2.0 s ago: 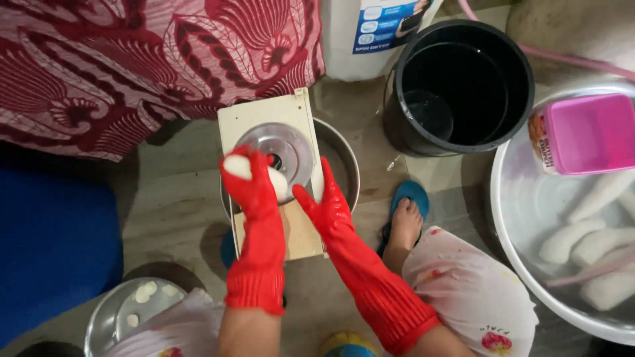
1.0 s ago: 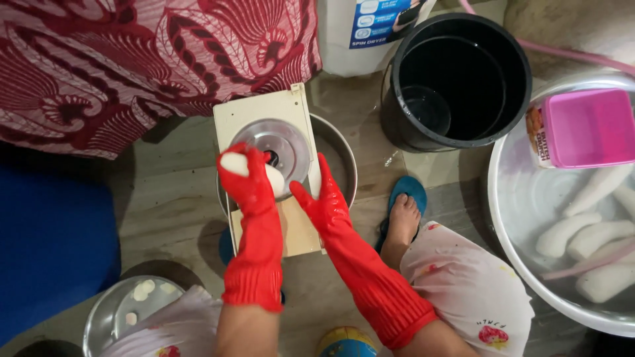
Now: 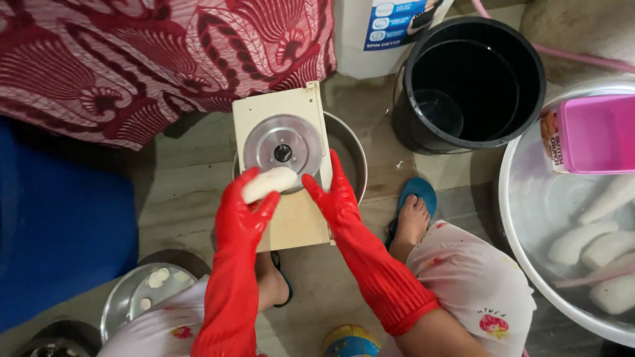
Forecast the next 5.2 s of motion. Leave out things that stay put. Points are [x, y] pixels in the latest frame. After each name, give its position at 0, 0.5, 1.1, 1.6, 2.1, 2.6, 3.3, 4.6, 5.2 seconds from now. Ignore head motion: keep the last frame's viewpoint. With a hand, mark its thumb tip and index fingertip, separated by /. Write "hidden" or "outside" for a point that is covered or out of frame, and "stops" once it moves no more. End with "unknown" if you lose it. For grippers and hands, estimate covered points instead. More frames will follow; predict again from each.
peeled white cassava piece: [269, 183] [261, 197] [286, 212] [288, 213] [290, 178] [290, 176] [288, 201] [291, 174] [291, 204]
left hand: [275, 191]/[251, 171] [260, 200]/[247, 186] [295, 220]/[271, 203] [294, 226]/[286, 204] [293, 190]/[286, 168] [295, 190]/[286, 169] [294, 208]/[284, 188] [295, 183]/[286, 164] [297, 211]/[285, 188]

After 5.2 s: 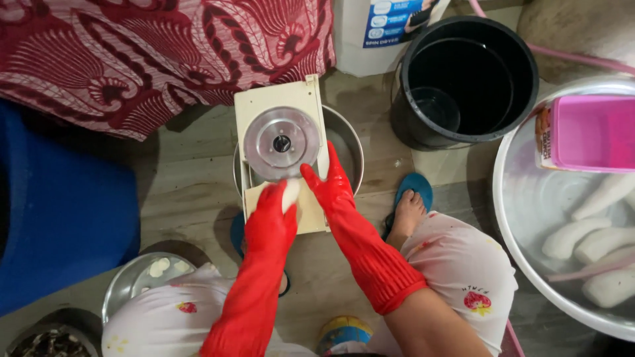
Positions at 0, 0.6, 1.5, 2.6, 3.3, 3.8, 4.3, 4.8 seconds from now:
peeled white cassava piece: [289, 193] [289, 190] [289, 198] [291, 162] [286, 160] [288, 201] [287, 198] [290, 185]
left hand: [294, 200]/[283, 178] [294, 195]/[283, 177] [296, 204]/[285, 183] [297, 176]/[287, 157] [290, 171]/[278, 152] [293, 209]/[280, 192] [294, 205]/[280, 188] [297, 194]/[282, 182]

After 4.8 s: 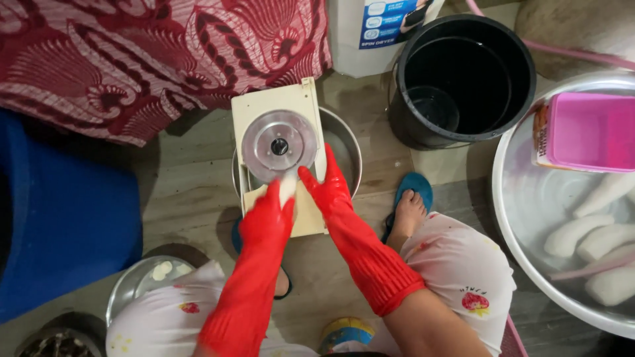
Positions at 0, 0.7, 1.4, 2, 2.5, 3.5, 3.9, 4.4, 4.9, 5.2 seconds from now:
peeled white cassava piece: [287, 187] [288, 172] [288, 187] [289, 162] [289, 163] [289, 167] [289, 162] [288, 163] [270, 197] [280, 208]
left hand: [294, 197]/[280, 185] [294, 181]/[280, 170] [294, 193]/[280, 183] [298, 174]/[281, 160] [297, 174]/[282, 162] [294, 175]/[279, 162] [296, 174]/[282, 160] [295, 167]/[279, 155] [279, 201]/[266, 191] [287, 215]/[267, 195]
right hand: [296, 168]/[325, 146] [296, 167]/[325, 146] [296, 168]/[326, 146] [295, 168]/[325, 145] [296, 168]/[326, 145] [296, 168]/[325, 145] [297, 168]/[326, 145] [296, 170]/[326, 146] [300, 222]/[324, 182] [311, 240]/[320, 201]

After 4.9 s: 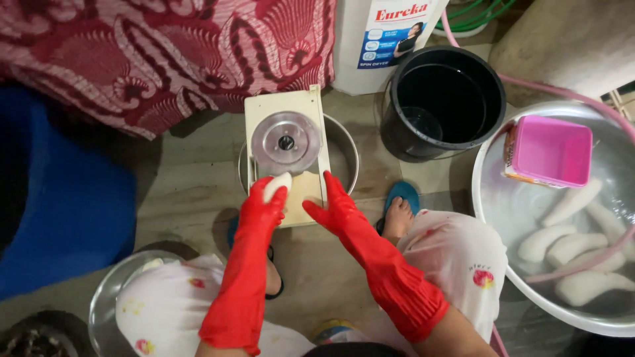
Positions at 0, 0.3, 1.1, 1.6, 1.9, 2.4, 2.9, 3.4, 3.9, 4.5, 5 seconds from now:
peeled white cassava piece: [277, 185] [285, 196] [286, 197] [286, 196] [285, 196] [285, 193] [287, 189] [288, 188] [291, 171] [286, 185] [288, 175]
left hand: [286, 188]/[273, 180] [291, 202]/[274, 185] [291, 203]/[273, 184] [290, 205]/[273, 185] [291, 203]/[274, 183] [287, 202]/[276, 182] [292, 197]/[277, 181] [292, 197]/[276, 181] [291, 182]/[279, 164] [287, 194]/[274, 176] [286, 185]/[276, 168]
right hand: [305, 206]/[327, 173] [315, 222]/[324, 188] [312, 221]/[323, 189] [312, 222]/[321, 190] [311, 221]/[321, 188] [312, 221]/[322, 189] [315, 175]/[341, 159] [295, 153]/[324, 144] [297, 149]/[323, 140] [301, 154]/[327, 144] [301, 154]/[327, 141]

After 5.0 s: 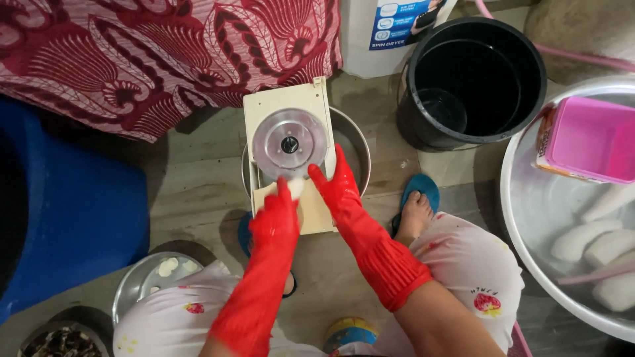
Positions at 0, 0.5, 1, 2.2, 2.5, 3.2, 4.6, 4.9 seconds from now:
peeled white cassava piece: [295, 187] [296, 180] [297, 178] [297, 191] [298, 162] [295, 197] [296, 196] [301, 170]
left hand: [294, 198]/[281, 180] [295, 191]/[282, 173] [296, 188]/[282, 168] [298, 201]/[282, 182] [301, 181]/[285, 160] [296, 200]/[282, 183] [297, 199]/[283, 182] [304, 182]/[286, 165]

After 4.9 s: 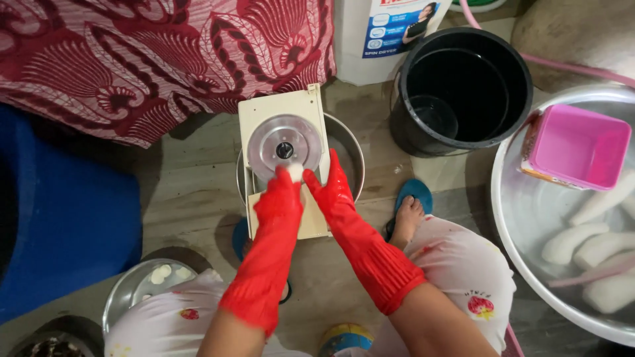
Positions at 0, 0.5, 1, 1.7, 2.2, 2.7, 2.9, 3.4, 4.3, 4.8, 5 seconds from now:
peeled white cassava piece: [295, 173] [292, 179] [292, 185] [294, 177] [293, 172] [295, 169] [293, 184] [291, 160] [288, 199] stops
left hand: [298, 184]/[279, 168] [296, 190]/[279, 176] [297, 193]/[278, 179] [297, 185]/[279, 175] [296, 184]/[278, 172] [300, 181]/[279, 170] [298, 195]/[277, 179] [291, 171]/[277, 154] [271, 179]/[265, 184] [294, 213]/[292, 200] [296, 214]/[290, 207]

